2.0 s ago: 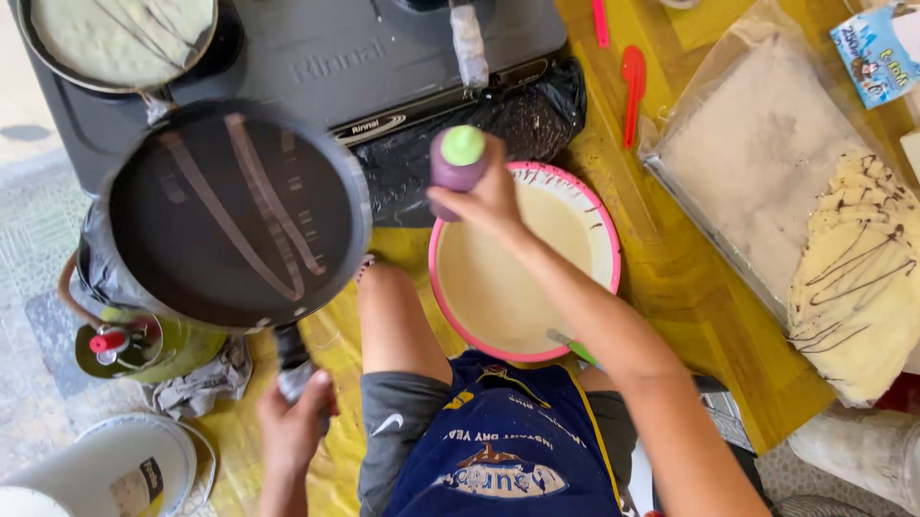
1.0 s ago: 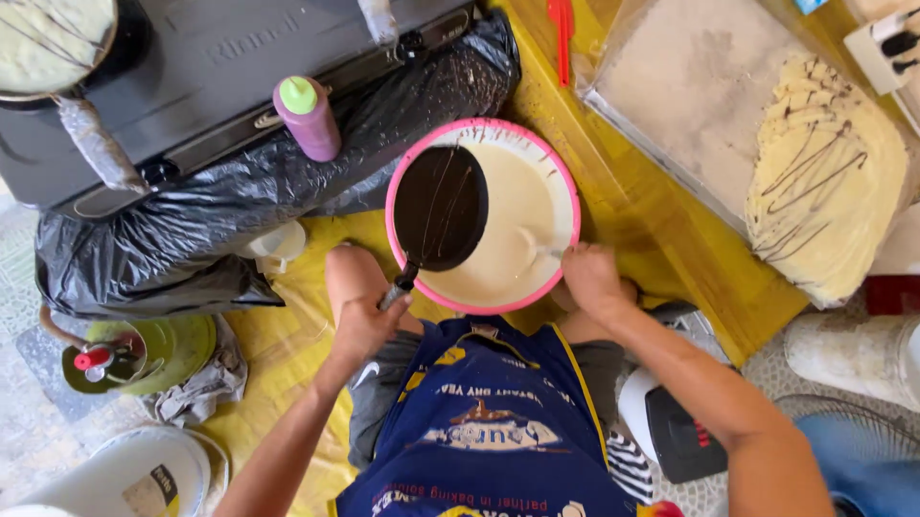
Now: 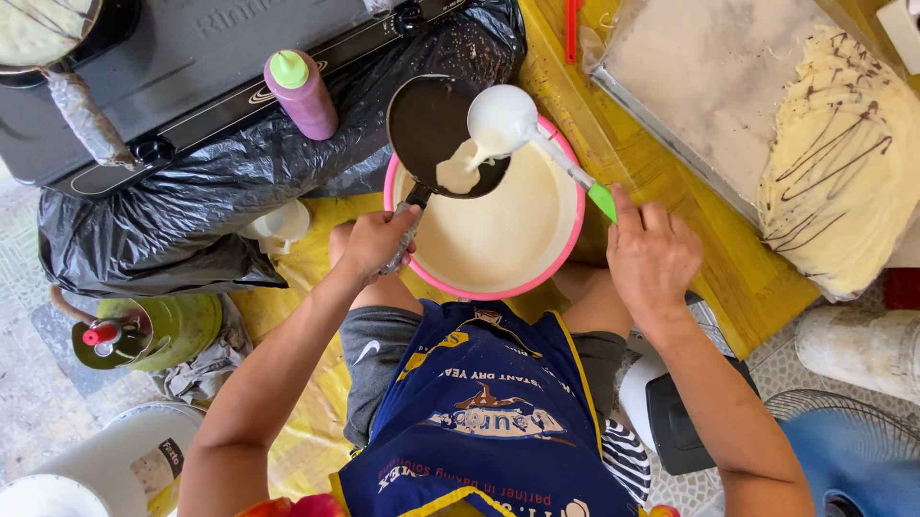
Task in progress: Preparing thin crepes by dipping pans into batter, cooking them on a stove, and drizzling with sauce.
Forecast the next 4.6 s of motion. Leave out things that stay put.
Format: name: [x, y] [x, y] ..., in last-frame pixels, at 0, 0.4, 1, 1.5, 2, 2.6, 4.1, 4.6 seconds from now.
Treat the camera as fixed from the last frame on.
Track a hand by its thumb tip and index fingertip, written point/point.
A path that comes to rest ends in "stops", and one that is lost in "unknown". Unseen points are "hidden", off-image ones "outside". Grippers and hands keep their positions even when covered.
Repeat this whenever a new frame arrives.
black frying pan with wrapped handle: [446, 136] [460, 146] [519, 191] [549, 185] [577, 190] [596, 180] [561, 190] [489, 146]
ladle with green handle: [549, 148] [535, 133] [569, 178] [627, 169] [611, 155] [590, 201] [590, 157] [578, 241]
left hand: [418, 210]/[414, 234] [440, 252]/[449, 268] [483, 235]/[472, 257] [492, 287]/[485, 288] [517, 303]/[510, 303] [512, 289]/[500, 291] [496, 278]/[483, 285] [442, 269]/[428, 270]
right hand: [627, 220]/[615, 191] [632, 207]/[615, 180] [630, 244]/[635, 213] [681, 258]/[691, 230] [691, 245]/[684, 219] [696, 270]/[682, 249] [651, 248]/[649, 225] [618, 292]/[623, 269]

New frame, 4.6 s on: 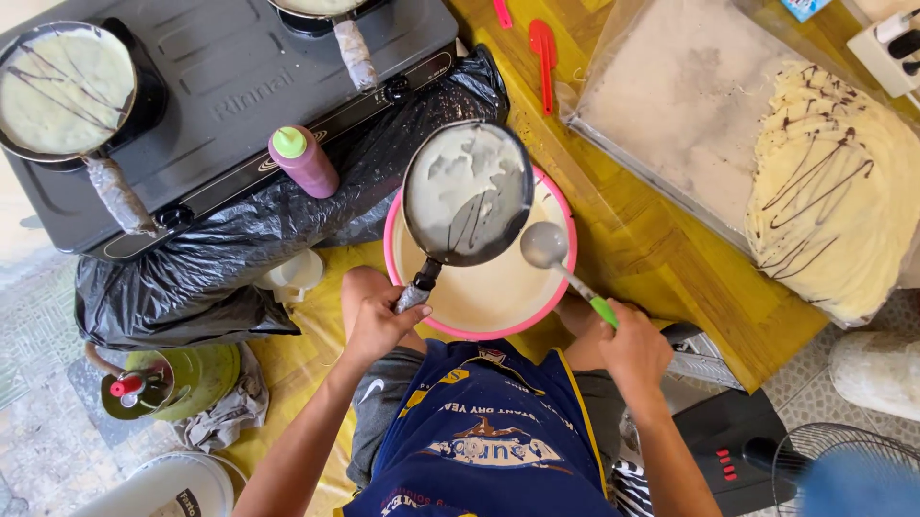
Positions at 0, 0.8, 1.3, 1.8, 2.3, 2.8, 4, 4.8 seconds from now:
black frying pan with wrapped handle: [467, 192] [474, 213] [459, 198] [545, 166] [578, 150] [542, 157] [517, 134] [535, 132]
ladle with green handle: [569, 276] [529, 316] [590, 325] stops
green gas cylinder with red regulator: [172, 382] [172, 382] [172, 382] [172, 382] [164, 376] [176, 377] [202, 384] [193, 381]
left hand: [429, 309]/[416, 311] [447, 313]/[447, 330] [446, 330]/[450, 331] [149, 428]/[144, 444] [201, 399]/[188, 407] [218, 380]/[204, 394] [281, 358]/[264, 378] [257, 368]/[257, 378]
right hand: [606, 324]/[610, 302] [538, 333]/[543, 320] [465, 317]/[454, 291] [550, 276]/[541, 260] [594, 264]/[574, 248] [567, 263]/[546, 248] [551, 248]/[535, 234] [564, 242]/[552, 230]

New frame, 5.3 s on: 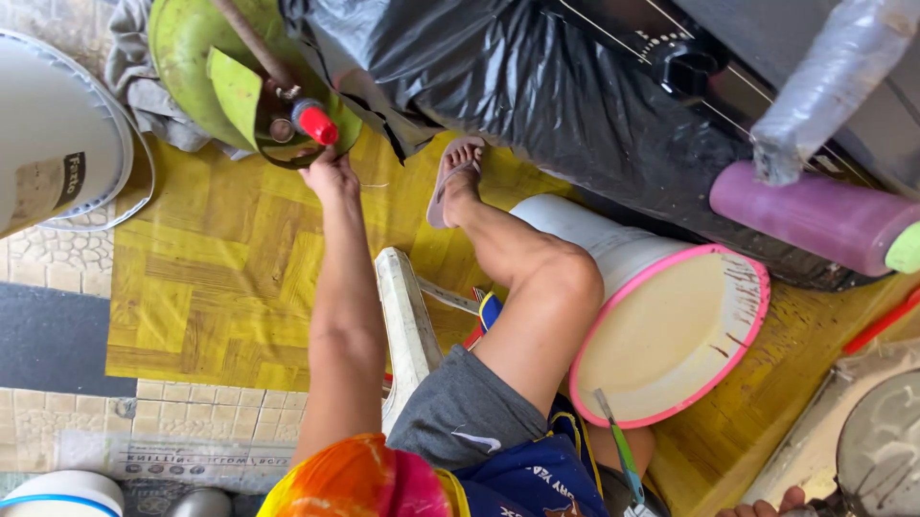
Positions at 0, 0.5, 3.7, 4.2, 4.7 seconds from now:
black frying pan with wrapped handle: outside outside hidden hidden [846, 428]
green gas cylinder with red regulator: [241, 79] [223, 89] [210, 70] [208, 78] [219, 81]
left hand: [329, 140]/[301, 146] [343, 152]/[331, 138] [328, 96]/[300, 102] [302, 106]/[292, 124] [317, 113]/[303, 120]

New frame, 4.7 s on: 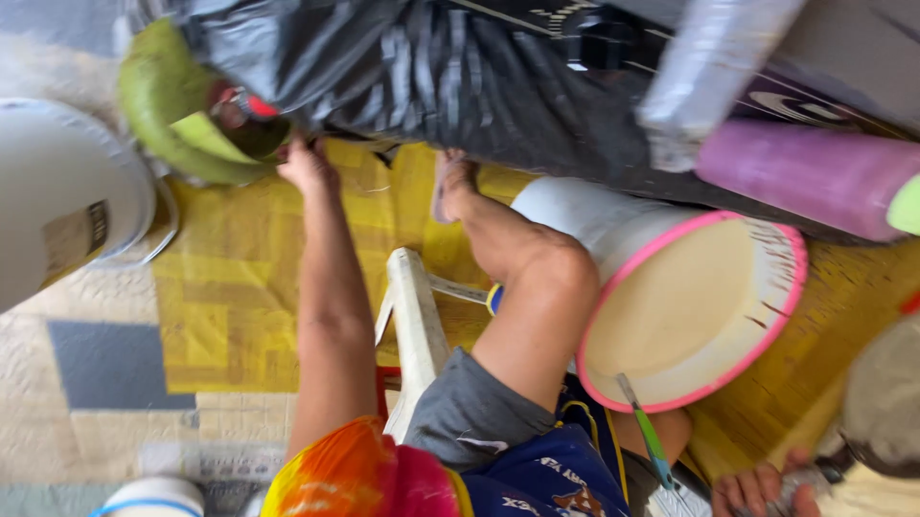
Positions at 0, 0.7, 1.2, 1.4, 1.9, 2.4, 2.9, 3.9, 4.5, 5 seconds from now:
black frying pan with wrapped handle: [885, 398] outside [893, 399] [879, 395] [866, 389] [862, 382] [859, 383] [848, 434] [838, 436] [843, 441]
left hand: [296, 126]/[284, 135] [299, 136]/[277, 147] [308, 139]/[295, 149] [306, 137]/[292, 145] [314, 156]/[298, 154] [308, 156]/[293, 168] [313, 158]/[293, 165] [257, 165]/[194, 190] [257, 190]/[209, 132] [252, 181]/[190, 133]
right hand: [808, 492]/[797, 454] [797, 507]/[785, 469] [790, 485]/[780, 449] [798, 486]/[787, 448] [792, 482]/[786, 446] [789, 479]/[778, 443] [787, 475]/[774, 442] [783, 504]/[778, 470] [773, 508]/[768, 474] [775, 511]/[767, 476]

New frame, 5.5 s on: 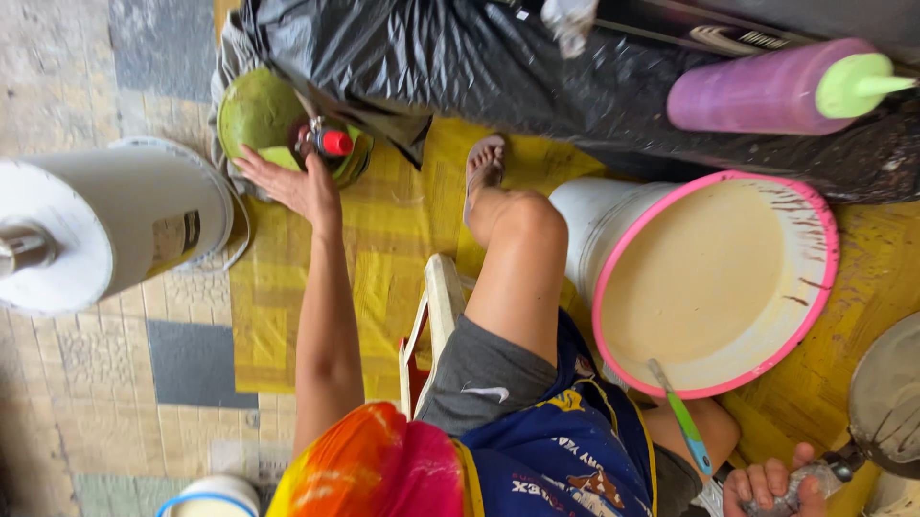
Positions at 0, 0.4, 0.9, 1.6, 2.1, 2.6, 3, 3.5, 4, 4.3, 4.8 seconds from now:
black frying pan with wrapped handle: [888, 398] outside outside hidden hidden hidden hidden hidden hidden hidden outside
black frying pan with wrapped handle: hidden outside outside outside outside outside outside outside outside outside [439, 113]
left hand: [311, 165]/[242, 146] outside outside [716, 514]/[618, 408] outside outside/[746, 486] outside/[877, 487] [810, 460]/[792, 446] [754, 442]/[736, 433] [802, 509]/[754, 457] [470, 396]/[465, 381]
right hand: [814, 484]/[805, 449] [916, 499]/[904, 457] [804, 49]/[750, 13] [796, 324]/[694, 319] outside outside [889, 496]/[830, 460] outside outside outside [727, 113]/[821, 83]

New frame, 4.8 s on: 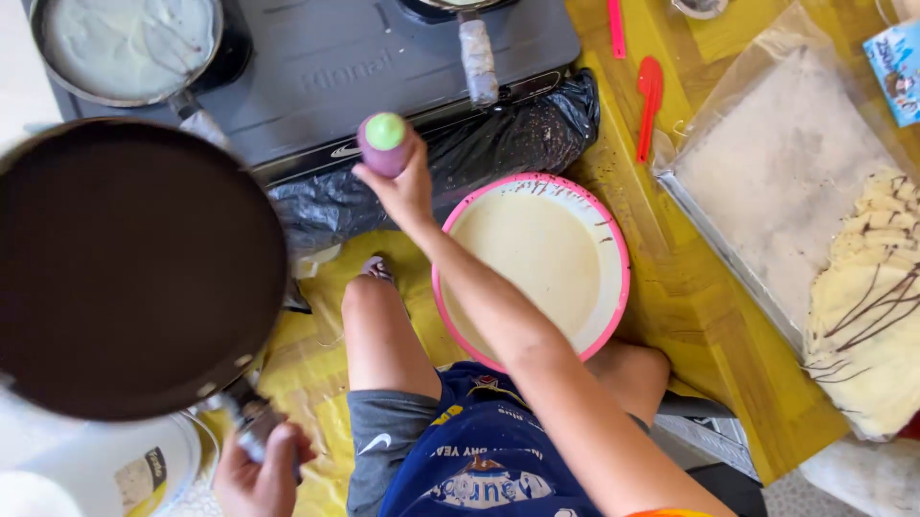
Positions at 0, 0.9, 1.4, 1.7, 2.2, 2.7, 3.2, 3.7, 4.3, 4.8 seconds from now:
black frying pan with wrapped handle: [129, 270] [543, 292] [419, 235] [106, 312] [413, 259] [503, 258] [527, 248] [515, 231] [586, 254] [604, 286]
purple squeeze bottle with green cap: [385, 145] [630, 328] [569, 293] [385, 173] [383, 162] stops
ladle with green handle: [578, 378] [578, 378] [578, 378] [570, 370] [557, 356] [628, 313] [603, 304] [629, 266] [616, 305] [666, 290]
left hand: [290, 426]/[290, 419] [505, 399]/[501, 405] [413, 383]/[406, 391] [247, 441]/[263, 474] [408, 409]/[392, 420] [446, 350]/[416, 361] [481, 316]/[469, 336] [472, 315]/[477, 340] [540, 326]/[539, 352] [538, 364]/[520, 375]
right hand: [360, 174]/[408, 131] [606, 355]/[628, 306] [537, 306]/[561, 233] [374, 200]/[406, 147] [565, 359]/[575, 334] [678, 342]/[680, 339] [659, 366]/[668, 338] [685, 333]/[691, 306] [673, 378]/[680, 351] [691, 367]/[710, 345]

